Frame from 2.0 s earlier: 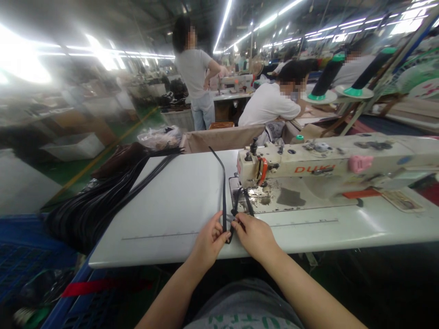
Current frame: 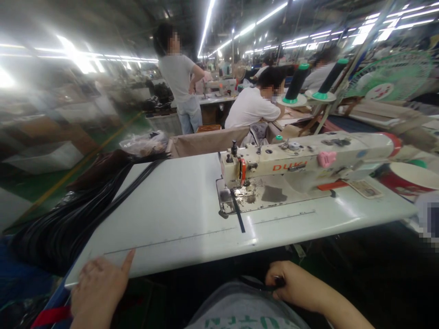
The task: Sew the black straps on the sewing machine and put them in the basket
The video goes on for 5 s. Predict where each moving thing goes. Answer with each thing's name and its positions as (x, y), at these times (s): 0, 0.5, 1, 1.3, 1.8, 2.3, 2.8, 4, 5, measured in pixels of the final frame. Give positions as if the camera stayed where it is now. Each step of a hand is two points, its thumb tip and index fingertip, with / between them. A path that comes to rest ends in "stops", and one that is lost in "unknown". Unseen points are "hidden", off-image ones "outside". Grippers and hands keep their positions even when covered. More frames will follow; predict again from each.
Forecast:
black strap: (237, 213) (237, 213) (237, 213) (237, 213) (237, 213) (238, 213) (234, 203) (219, 160) hidden
black strap: (264, 285) (234, 261) (245, 240) (247, 237) (248, 244) (259, 230) (258, 217) (256, 214) (238, 208)
small metal thread snips: hidden hidden hidden (335, 252) (308, 251) (280, 249) (271, 231) (269, 229) (247, 222)
right hand: (280, 294)/(270, 292) (249, 263)/(246, 264) (310, 248)/(304, 248) (326, 251)/(316, 251) (266, 253)/(257, 246) (265, 245)/(270, 256) (260, 227)/(257, 221) (258, 223)/(256, 218) (243, 221)/(240, 212)

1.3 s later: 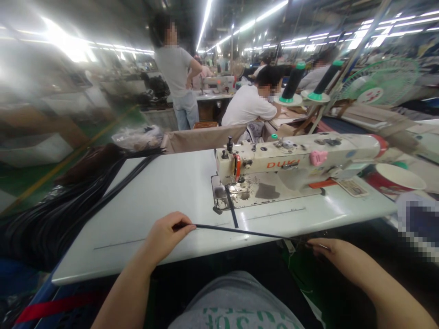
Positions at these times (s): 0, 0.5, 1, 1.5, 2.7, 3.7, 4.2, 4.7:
black strap: (233, 209) (233, 209) (232, 208) (229, 200) (215, 156) hidden hidden (214, 159)
black strap: (240, 232) (240, 239) (252, 225) (251, 213) (250, 210) (232, 205) (231, 204) (231, 201)
small metal thread snips: (322, 247) (297, 245) (271, 244) (263, 227) (261, 225) (240, 218) (239, 217) (241, 213)
left hand: (194, 225)/(190, 227) (233, 222)/(226, 229) (222, 204)/(228, 198) (220, 208)/(230, 200) (223, 203)/(228, 195) unknown
right hand: (314, 245)/(305, 246) (258, 247)/(249, 240) (257, 240)/(261, 251) (253, 222)/(250, 217) (251, 219)/(249, 214) (237, 217)/(234, 208) (237, 216)/(233, 206) (238, 214)/(236, 202)

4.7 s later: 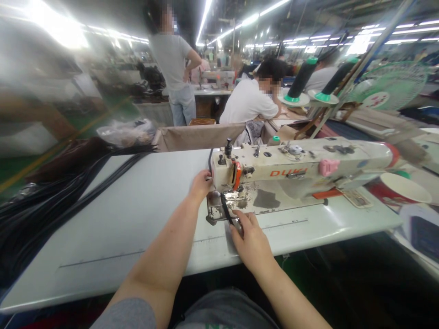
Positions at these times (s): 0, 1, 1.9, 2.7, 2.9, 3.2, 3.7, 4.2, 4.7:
black strap: (210, 161) (174, 189) (147, 190) hidden hidden hidden hidden hidden hidden
black strap: (226, 210) (225, 209) (224, 205) (220, 195) (221, 199) (223, 202) (226, 210) (233, 240) (231, 229)
small metal thread snips: (237, 225) (199, 219) (229, 233) (229, 232) (229, 232) (229, 232) (231, 233) (296, 153) (299, 149)
left hand: (216, 177)/(214, 176) (187, 220)/(183, 218) (119, 223)/(123, 220) unknown
right hand: (234, 225)/(232, 212) (199, 213)/(199, 229) (233, 231)/(228, 215) (230, 226)/(227, 211) (230, 226)/(228, 213) (232, 228)/(228, 214) (232, 232)/(228, 222) (300, 152)/(293, 142) (305, 152)/(300, 144)

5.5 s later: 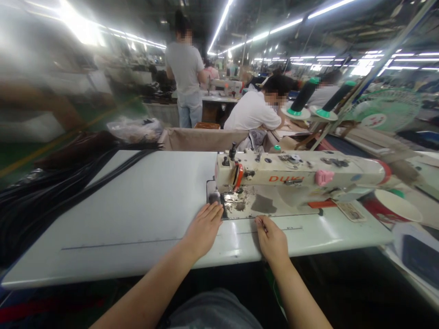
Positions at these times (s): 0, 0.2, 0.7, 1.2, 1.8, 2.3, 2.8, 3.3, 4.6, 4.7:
black strap: (224, 212) (223, 209) (218, 158) (216, 162) (213, 166) (205, 167) (200, 171) (199, 176) (178, 223) (180, 224)
small metal thread snips: (263, 226) (262, 225) (262, 226) (260, 226) (260, 225) (260, 226) (260, 227) (259, 226) (317, 264) (337, 280)
left hand: (220, 220)/(224, 209) (221, 218)/(223, 207) (218, 210)/(224, 203) (218, 212)/(223, 203) (221, 189)/(225, 187) (217, 196)/(219, 193) (215, 198)/(217, 199) (217, 209)/(220, 206) (228, 229)/(231, 221) (228, 230)/(229, 220)
right hand: (258, 221)/(255, 222) (258, 222)/(254, 222) (258, 221)/(254, 221) (257, 222)/(254, 221) (258, 223)/(255, 222) (260, 223)/(255, 221) (259, 222)/(256, 222) (259, 222)/(255, 223) (312, 252)/(294, 255) (333, 267)/(312, 268)

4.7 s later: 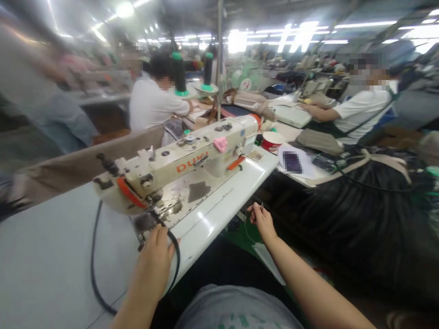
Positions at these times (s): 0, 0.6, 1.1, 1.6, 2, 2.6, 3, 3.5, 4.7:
black strap: (96, 288) (174, 253) (174, 253) (175, 254) (179, 258) (175, 258) (181, 252) (185, 246) (152, 212)
black strap: hidden (339, 181) (296, 205) (299, 193) (303, 191) (275, 184) (223, 213) (205, 219) (196, 221)
small metal thread snips: (261, 207) (317, 206) (269, 229) (279, 214) (287, 206) (270, 203) hidden hidden hidden
left hand: (173, 238)/(171, 227) (174, 239)/(171, 230) (172, 240)/(172, 230) (173, 238)/(170, 229) (173, 236)/(171, 229) (165, 235)/(167, 225) (163, 234)/(168, 224) stops
right hand: (256, 202)/(249, 211) (312, 203)/(314, 204) (265, 220)/(265, 225) (273, 207)/(271, 213) (275, 200)/(273, 206) (261, 196)/(257, 202) (227, 223)/(225, 217) (210, 242)/(209, 232) (198, 238)/(200, 231)

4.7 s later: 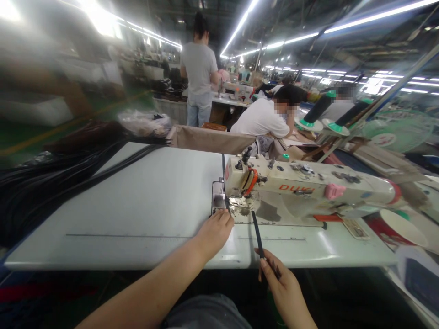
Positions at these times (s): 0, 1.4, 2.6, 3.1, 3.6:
black strap: (227, 201) hidden hidden (205, 166) (182, 182)
black strap: (259, 239) (232, 231) (230, 219) (230, 213) (229, 207)
small metal thread snips: hidden (239, 248) (241, 238) (233, 233) (208, 213)
left hand: (227, 223)/(231, 220) (225, 189)/(228, 179) (225, 182)/(226, 180) (210, 180)/(207, 184) (192, 207)/(187, 206)
right hand: (261, 258)/(254, 250) (239, 254)/(235, 234) (237, 235)/(234, 223) (233, 226)/(228, 231) (209, 208)/(203, 220)

